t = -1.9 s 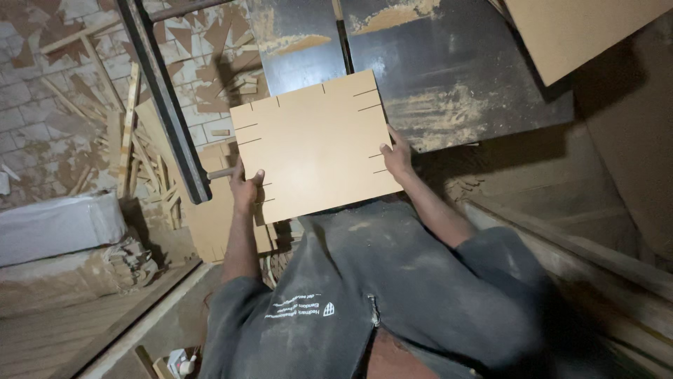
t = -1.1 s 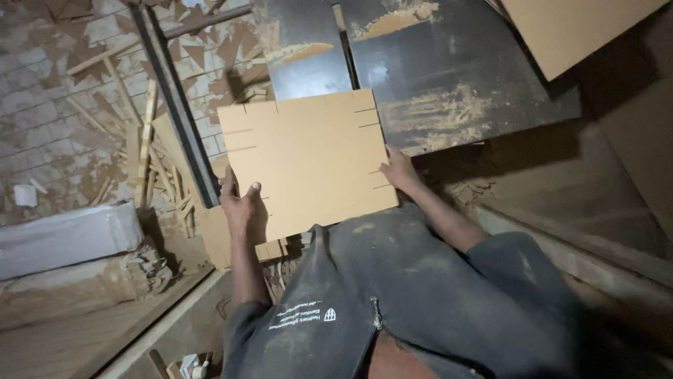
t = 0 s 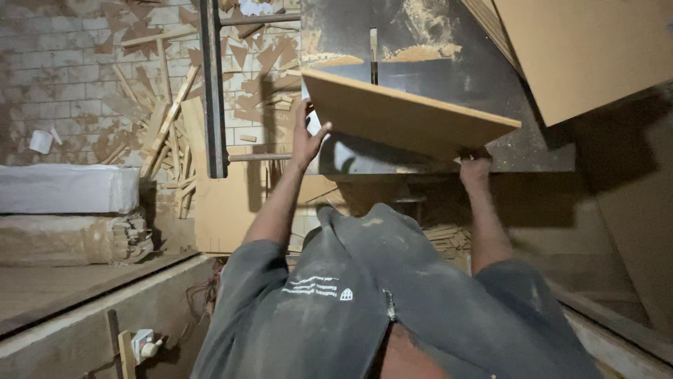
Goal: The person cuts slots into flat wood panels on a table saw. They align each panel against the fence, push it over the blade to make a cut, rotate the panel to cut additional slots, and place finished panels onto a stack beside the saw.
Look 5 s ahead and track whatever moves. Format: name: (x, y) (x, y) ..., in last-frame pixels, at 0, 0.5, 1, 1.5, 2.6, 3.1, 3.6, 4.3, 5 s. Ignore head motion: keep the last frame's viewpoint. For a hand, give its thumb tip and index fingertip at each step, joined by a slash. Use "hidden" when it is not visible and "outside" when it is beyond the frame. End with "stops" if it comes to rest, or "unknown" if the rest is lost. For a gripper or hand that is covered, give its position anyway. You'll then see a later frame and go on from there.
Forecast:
slotted tan wood panels: (400, 118) (400, 126) (408, 122) (411, 175) (426, 152) (402, 176) (397, 146) (357, 174) (355, 149)
left hand: (333, 120)/(310, 90) (329, 119)/(314, 96) (326, 123)/(315, 97) (356, 166)/(348, 147) (372, 130)/(361, 111) (351, 158)/(338, 141) (348, 126)/(338, 107) (303, 156)/(293, 139) (303, 133)/(293, 114)
right hand: (459, 143)/(463, 131) (451, 144)/(461, 127) (452, 139)/(469, 127) (466, 169)/(481, 156) (480, 133)/(495, 123) (462, 162)/(476, 151) (452, 126)/(467, 112) (412, 162)/(421, 148) (409, 133)/(418, 117)

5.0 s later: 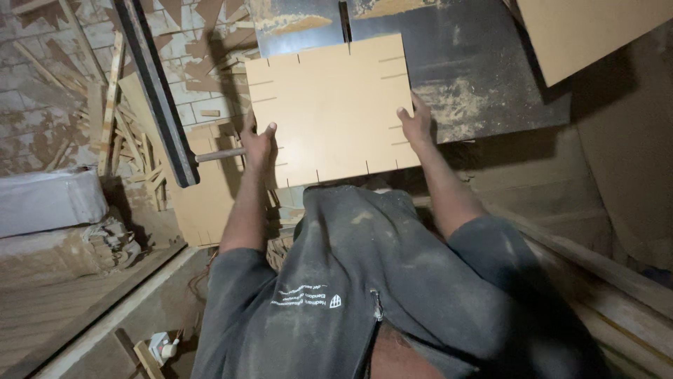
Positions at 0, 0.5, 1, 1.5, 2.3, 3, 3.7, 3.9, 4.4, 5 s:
slotted tan wood panels: (332, 112) (310, 138) (305, 119) (299, 168) (240, 225) (210, 191) stops
tan wood panels: (584, 26) (584, 26) (584, 26) (584, 26) (584, 26) (584, 26) (577, 58) (586, 46) (585, 33) (583, 16)
left hand: (277, 123)/(260, 102) (256, 150)/(236, 132) (251, 132)/(234, 109) (239, 202)/(229, 190) (206, 313)/(197, 310) (206, 305)/(223, 283) (491, 251)/(489, 248) (396, 181)/(386, 178) (333, 220)/(331, 221) (334, 220)/(332, 222)
right hand: (396, 107)/(403, 86) (375, 132)/(384, 112) (368, 111)/(378, 88) (354, 162)/(351, 137) (231, 204)/(209, 199) (395, 146)/(395, 139) (571, 57)/(569, 52) (588, 24)/(595, 17) unknown

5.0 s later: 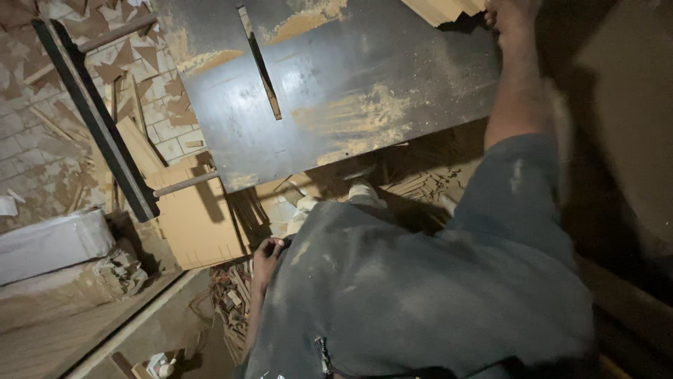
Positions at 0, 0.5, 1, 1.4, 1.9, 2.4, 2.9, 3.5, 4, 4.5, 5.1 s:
tan wood panels: (463, 6) (468, 17) (473, 27) (455, 35) (289, 106) (229, 117) (263, 136) (264, 133) (264, 125) (298, 161) (329, 151)
left hand: (282, 238)/(282, 240) (284, 245)/(284, 242) (277, 232)/(278, 232) (304, 184)/(307, 178) (239, 155)/(259, 146) (176, 169)/(166, 160) (219, 167)/(194, 147) (218, 169)/(189, 151) (213, 166)/(188, 147) (265, 187)/(243, 169) (296, 184)/(279, 165)
right hand: outside (473, 49)/(473, 45) (488, 70)/(491, 72) (442, 111)/(459, 94) (333, 205)/(338, 192) (332, 101)/(352, 72) (324, 122)/(333, 108) (312, 125)/(315, 115) (314, 121)/(323, 100) (358, 167)/(368, 144) (386, 163)/(397, 139)

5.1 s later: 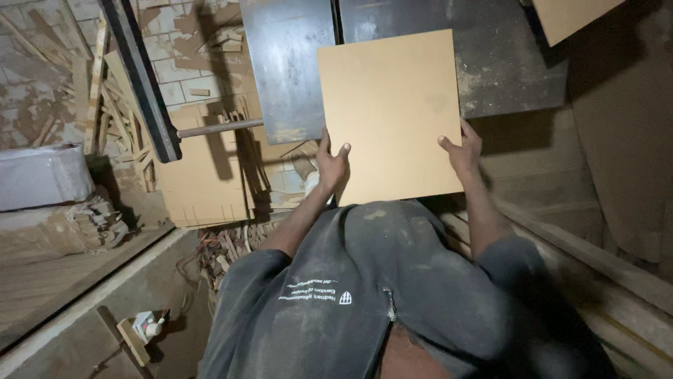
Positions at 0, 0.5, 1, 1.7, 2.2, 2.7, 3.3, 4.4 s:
tan wood panels: (393, 116) (390, 99) (387, 69) (374, 117) (369, 95) (368, 78) (328, 124) (319, 78)
left hand: (348, 146)/(331, 123) (345, 127)/(331, 103) (342, 99)/(320, 75) (332, 146)/(312, 125) (328, 119)/(312, 95) (326, 104)/(308, 80) (285, 150)/(269, 131) (276, 103)/(257, 79)
right hand: (439, 139)/(453, 117) (436, 120)/(453, 96) (432, 91)/(450, 67) (422, 140)/(438, 117) (418, 114)/(436, 91) (417, 100)/(437, 74) (382, 142)/(390, 119) (369, 91)/(386, 66)

